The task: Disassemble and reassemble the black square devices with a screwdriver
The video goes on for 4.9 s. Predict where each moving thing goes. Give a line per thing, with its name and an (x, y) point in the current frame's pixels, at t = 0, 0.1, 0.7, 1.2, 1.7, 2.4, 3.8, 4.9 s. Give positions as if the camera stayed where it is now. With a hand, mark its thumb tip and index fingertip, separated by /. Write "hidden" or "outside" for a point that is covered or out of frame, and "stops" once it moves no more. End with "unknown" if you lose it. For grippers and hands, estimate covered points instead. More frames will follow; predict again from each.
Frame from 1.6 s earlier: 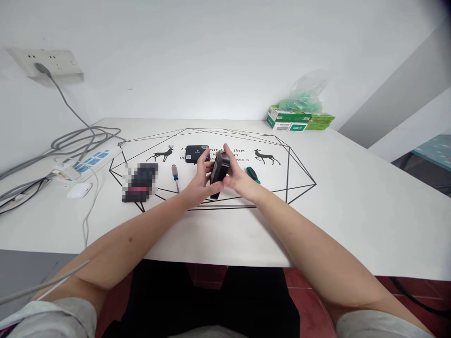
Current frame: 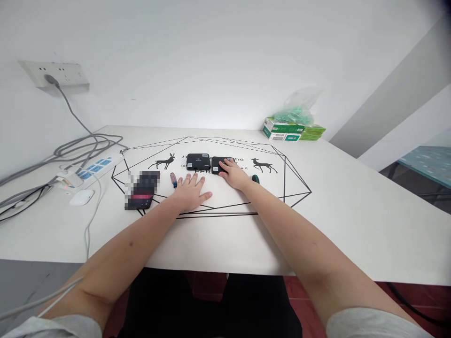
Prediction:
black square device: (198, 161) (198, 161) (198, 161) (197, 161) (201, 163) (200, 193) (220, 192) (224, 198)
green-handled screwdriver: (256, 180) (256, 180) (256, 180) (256, 180) (256, 180) (256, 180) (254, 183) (237, 166)
left hand: (211, 192)/(203, 178) (211, 192)/(203, 178) (205, 185)/(192, 174) (204, 185)/(194, 171) (203, 177)/(196, 169) (193, 167)/(199, 165) (218, 211)/(219, 178) (225, 216)/(228, 187)
right hand: (219, 172)/(219, 162) (218, 171)/(219, 161) (220, 169)/(219, 161) (202, 162)/(203, 156) (190, 168)/(196, 156) (199, 212)/(199, 181) (247, 186)/(250, 175) (229, 167)/(232, 149)

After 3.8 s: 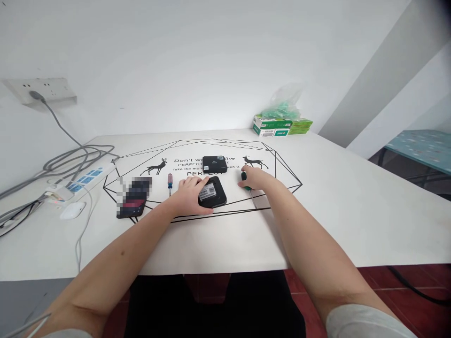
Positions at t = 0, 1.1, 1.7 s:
green-handled screwdriver: (246, 181) (223, 165) (223, 167)
left hand: (212, 212)/(211, 179) (219, 216)/(221, 187) (219, 216)/(221, 188)
right hand: (240, 184)/(242, 173) (217, 167)/(219, 149) (215, 168)/(217, 156)

